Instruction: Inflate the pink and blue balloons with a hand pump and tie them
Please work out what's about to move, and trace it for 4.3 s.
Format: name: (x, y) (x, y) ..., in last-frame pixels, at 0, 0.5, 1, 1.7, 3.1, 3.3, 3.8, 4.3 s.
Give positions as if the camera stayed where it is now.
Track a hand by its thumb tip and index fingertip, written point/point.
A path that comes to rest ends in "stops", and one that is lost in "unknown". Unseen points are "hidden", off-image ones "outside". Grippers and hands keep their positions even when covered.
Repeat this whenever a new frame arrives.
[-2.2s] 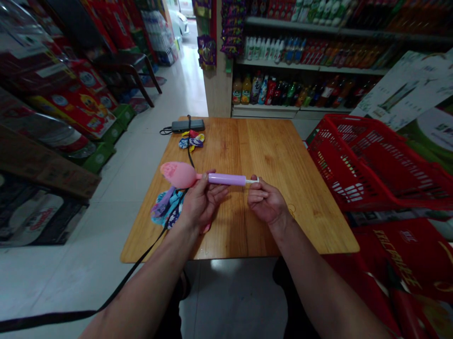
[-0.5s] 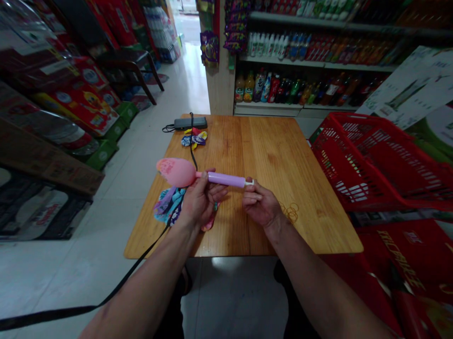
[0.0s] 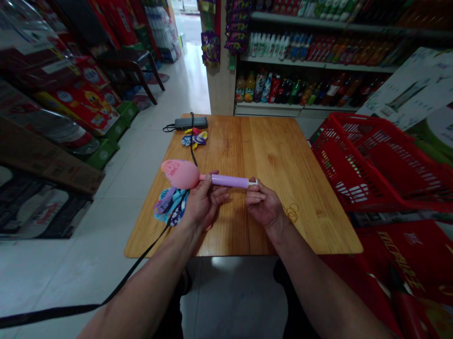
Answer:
pink balloon: (182, 174) (182, 177) (181, 178) (181, 171) (180, 171) (167, 170) (178, 172) (177, 174)
purple hand pump: (231, 182) (231, 183) (233, 183) (229, 179) (229, 180) (219, 176) (229, 179) (229, 180)
left hand: (213, 176)/(218, 172) (213, 177)/(217, 173) (211, 176)/(216, 172) (209, 174)/(214, 171) (209, 175)/(214, 172) (200, 171)/(207, 169) (206, 171)/(212, 169) (206, 172)/(213, 169)

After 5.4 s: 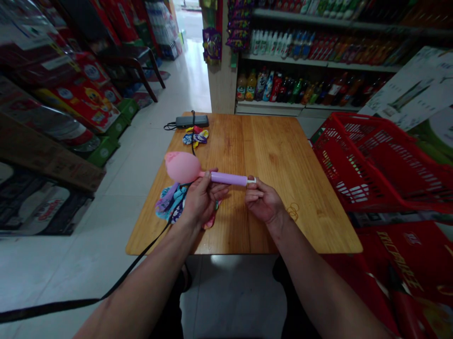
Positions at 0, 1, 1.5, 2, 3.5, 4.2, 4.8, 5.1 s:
pink balloon: (183, 168) (178, 164) (176, 166) (171, 167) (169, 168) (179, 171) (179, 167) (179, 171)
purple hand pump: (229, 179) (227, 177) (226, 175) (223, 172) (222, 175) (229, 181) (229, 179) (230, 182)
left hand: (211, 173)/(216, 170) (206, 170)/(211, 168) (205, 169)/(211, 167) (203, 168)/(209, 166) (202, 171)/(207, 166) (210, 173)/(215, 170) stops
right hand: (254, 180)/(252, 178) (259, 179)/(258, 177) (260, 177)/(259, 174) (262, 175)/(261, 172) (262, 178)/(261, 175) (253, 181)/(252, 179) (259, 179)/(256, 176) (253, 183)/(251, 180)

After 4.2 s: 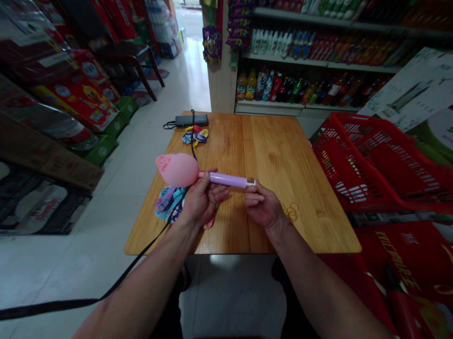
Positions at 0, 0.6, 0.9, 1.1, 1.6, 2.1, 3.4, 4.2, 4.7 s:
pink balloon: (178, 169) (178, 166) (178, 170) (171, 165) (160, 165) (158, 166) (167, 163) (180, 164) (174, 162)
purple hand pump: (229, 180) (228, 178) (230, 181) (223, 175) (217, 172) (214, 171) (220, 173) (228, 179) (226, 177)
left hand: (209, 172)/(215, 169) (208, 172)/(213, 169) (210, 173)/(215, 171) (202, 169)/(208, 166) (199, 168)/(205, 167) (197, 167)/(204, 165) (201, 168)/(206, 166) (208, 172)/(213, 170) (205, 170)/(210, 168)
right hand: (253, 180)/(252, 178) (259, 178)/(256, 175) (253, 182)/(251, 179) (259, 178)/(258, 175) (261, 177)/(259, 174) (260, 178)/(259, 174) (261, 177)/(261, 174) (255, 181)/(253, 178) (260, 179)/(259, 176)

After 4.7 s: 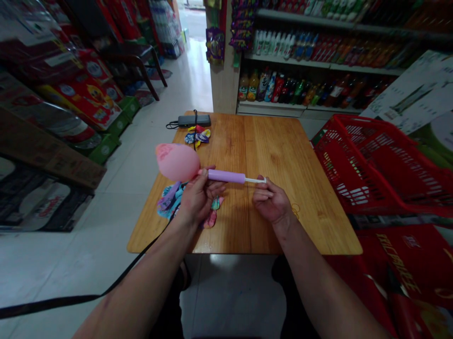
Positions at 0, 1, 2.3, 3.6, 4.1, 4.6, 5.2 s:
pink balloon: (178, 162) (173, 168) (167, 164) (170, 162) (180, 170) (179, 169) (169, 164)
right hand: (262, 180)/(261, 177) (261, 179)/(261, 177) (262, 179)/(260, 177) (260, 182)/(258, 179) (256, 183)/(254, 180) (252, 185)/(252, 183) (261, 180)/(260, 178)

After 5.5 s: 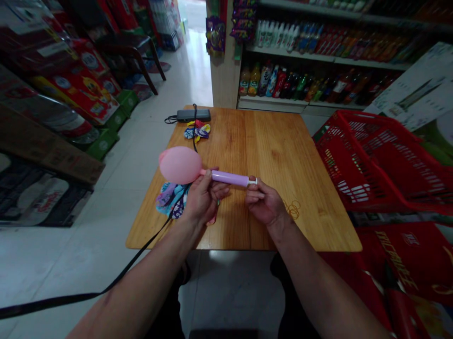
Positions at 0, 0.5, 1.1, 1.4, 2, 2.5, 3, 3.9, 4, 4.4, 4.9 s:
pink balloon: (180, 165) (180, 160) (164, 157) (177, 160) (135, 162) (157, 163) (161, 210) outside outside outside outside
purple hand pump: (231, 179) (232, 178) (221, 171) (228, 179) (250, 172) (225, 187) (244, 209) stops
left hand: (215, 172)/(219, 171) (214, 170)/(219, 168) (199, 165)/(205, 164) (211, 172)/(217, 170) (179, 161)/(184, 161) (189, 168)/(193, 169) (210, 221)/(209, 230) outside outside outside outside
right hand: (253, 181)/(252, 179) (257, 180)/(256, 178) (262, 176)/(263, 174) (251, 182)/(249, 180) (261, 177)/(261, 180) (230, 197)/(235, 188) (204, 244)/(202, 219) outside outside outside (223, 321)/(229, 327)

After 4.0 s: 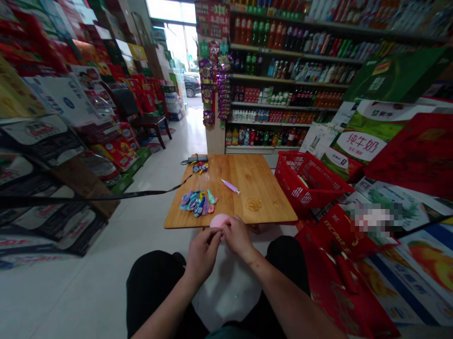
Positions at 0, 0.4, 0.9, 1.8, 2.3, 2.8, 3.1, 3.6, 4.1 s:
pink balloon: (219, 222) (217, 230) (213, 240) (209, 233) (210, 238) (215, 235) (216, 233) (220, 226) (218, 229)
purple hand pump: (231, 186) (231, 186) (231, 186) (207, 190) (210, 197) stops
left hand: (223, 236)/(224, 231) (223, 238)/(227, 227) (218, 226)/(221, 227) (213, 219)/(215, 224) (213, 223)/(214, 227) (218, 220)/(219, 224) (218, 216)/(218, 219) (222, 207)/(223, 209) (220, 208)/(220, 210)
right hand: (227, 225)/(224, 228) (220, 231)/(221, 236) (219, 223)/(221, 228) (209, 199)/(210, 201) (236, 199)/(234, 201) (247, 203)/(246, 203) (246, 197)/(245, 198) (224, 203)/(224, 202) (223, 199)/(226, 198)

